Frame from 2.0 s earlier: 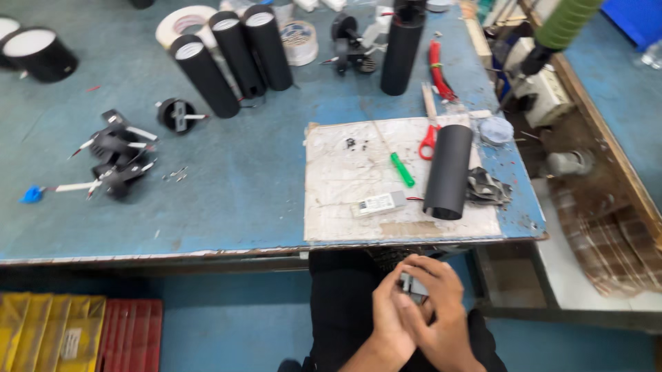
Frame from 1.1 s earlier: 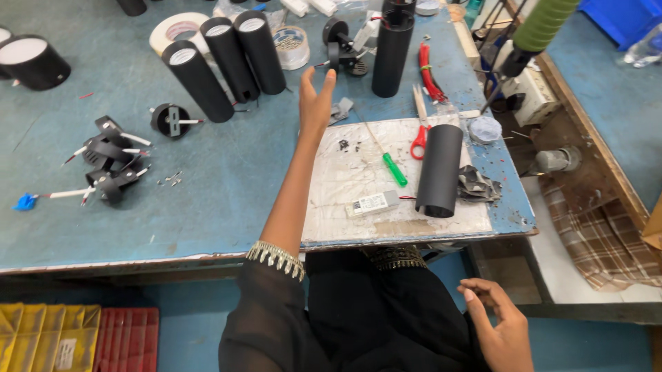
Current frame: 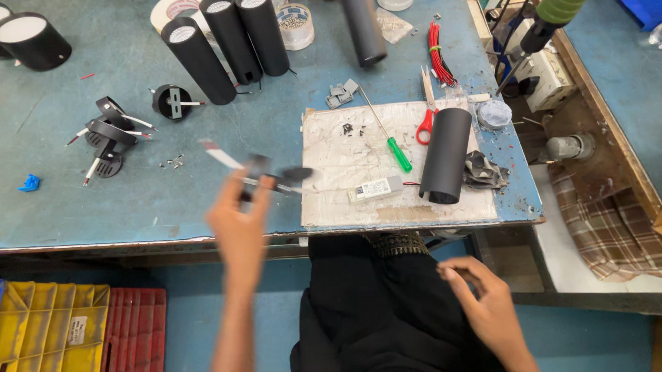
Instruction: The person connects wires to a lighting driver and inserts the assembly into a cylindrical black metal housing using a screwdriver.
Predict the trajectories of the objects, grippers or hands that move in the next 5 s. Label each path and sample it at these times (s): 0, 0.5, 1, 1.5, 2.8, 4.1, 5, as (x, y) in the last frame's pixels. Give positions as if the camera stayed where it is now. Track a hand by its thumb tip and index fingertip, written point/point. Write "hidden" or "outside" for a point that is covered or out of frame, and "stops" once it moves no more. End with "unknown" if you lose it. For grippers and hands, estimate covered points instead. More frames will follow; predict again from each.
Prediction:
black round lamp mount with white cable: (265, 179) (372, 214) (364, 215) (302, 186) stops
green-handled screwdriver: (393, 145) (393, 145) (393, 145) (393, 145) (393, 145) (388, 143) (495, 151)
left hand: (265, 186)/(254, 173) (371, 216)/(357, 192) (364, 218)/(351, 195) (300, 182)/(291, 174) (343, 206)/(344, 200) (343, 209)/(342, 202) (349, 212)/(347, 204)
right hand: (452, 272)/(446, 267) (414, 239)/(414, 223) (419, 236)/(415, 230) (357, 198)/(353, 196) (359, 205)/(356, 202) (402, 166)/(400, 142) (573, 89)/(543, 116)

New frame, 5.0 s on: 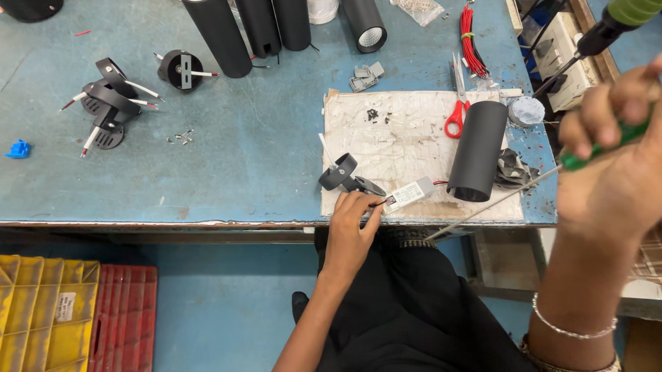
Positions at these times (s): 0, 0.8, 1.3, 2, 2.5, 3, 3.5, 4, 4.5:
green-handled screwdriver: (571, 162) (553, 194) (529, 180) (504, 175) (466, 162) (475, 163) (483, 167) (495, 170) (498, 176)
right hand: outside/(638, 129) (634, 149)/(588, 200) (623, 139)/(566, 194) (583, 130)/(534, 186) (518, 99)/(507, 163) (528, 92)/(514, 161) (531, 98)/(521, 160) (559, 104)/(532, 172) (569, 115)/(541, 181)

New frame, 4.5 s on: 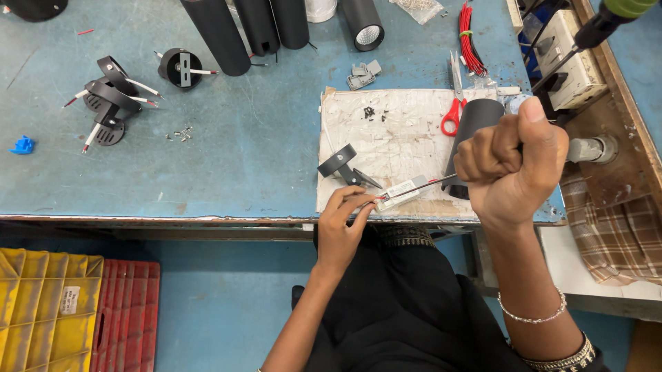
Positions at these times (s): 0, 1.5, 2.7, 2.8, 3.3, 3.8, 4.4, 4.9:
green-handled screwdriver: (476, 168) (460, 161) (461, 163) (461, 163) (471, 146) (388, 118) (405, 118) (405, 118)
left hand: (370, 206)/(370, 196) (376, 210)/(380, 199) (383, 211)/(381, 207) (380, 210)/(378, 204) (354, 196)/(343, 176) (340, 181)/(325, 178) (325, 152)/(325, 151) (318, 170)/(326, 170)
right hand: (543, 108)/(521, 174) (505, 91)/(499, 159) (505, 93)/(497, 158) (508, 91)/(497, 158) (456, 150)/(460, 148) (393, 137)/(384, 135) (351, 187)/(351, 156) (347, 194)/(346, 163)

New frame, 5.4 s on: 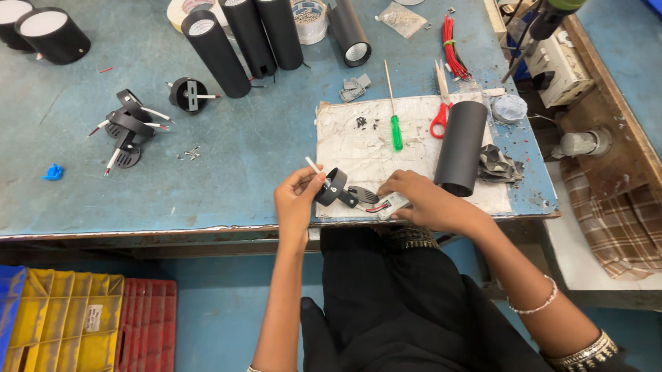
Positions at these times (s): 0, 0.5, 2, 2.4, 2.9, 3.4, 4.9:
white and gray LED driver: (393, 204) (390, 189) (392, 187) (392, 187) (388, 191) (384, 190) (382, 193)
small gray plastic terminal cover: hidden hidden (394, 220) (401, 228) (394, 197) (380, 193) (378, 195)
left hand: (322, 177)/(320, 168) (311, 178)/(315, 178) (388, 225)/(384, 220) (394, 225)/(393, 227) (361, 200)/(362, 184) (362, 198)/(360, 193) (363, 198)/(363, 193)
right hand: (395, 226)/(377, 193) (380, 200)/(389, 177) (400, 223)/(394, 215) (404, 241)/(397, 216) (395, 209)/(390, 184) (382, 205)/(374, 183) (382, 207)/(379, 188)

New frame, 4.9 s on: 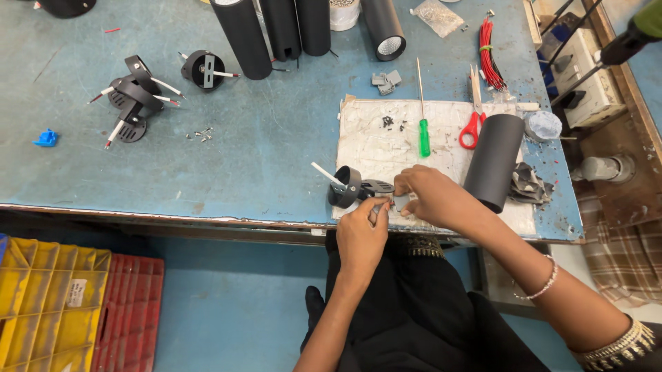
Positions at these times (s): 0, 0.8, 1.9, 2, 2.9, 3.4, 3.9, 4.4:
white and gray LED driver: (408, 200) (415, 206) (417, 208) (420, 209) (416, 205) stops
left hand: (387, 204)/(387, 198) (401, 216)/(392, 199) (397, 219)/(393, 202) (398, 218)/(394, 203) (399, 210)/(395, 206) (301, 172)/(283, 161) (318, 176)/(320, 177) (335, 182)/(320, 168)
right hand: (404, 215)/(402, 195) (407, 220)/(402, 190) (413, 219)/(406, 200) (412, 222)/(406, 202) (407, 214)/(401, 205) (396, 209)/(392, 182) (389, 217)/(394, 185) (388, 218)/(397, 194)

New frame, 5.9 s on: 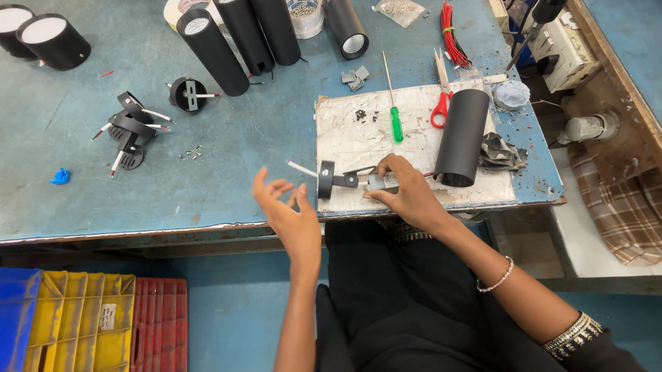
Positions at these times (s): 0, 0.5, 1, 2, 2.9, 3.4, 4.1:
left hand: (304, 189)/(275, 172) (312, 174)/(311, 169) (317, 192)/(319, 192) (359, 186)/(363, 177) (354, 189)/(359, 175) (363, 182)/(366, 179) (317, 187)/(317, 187)

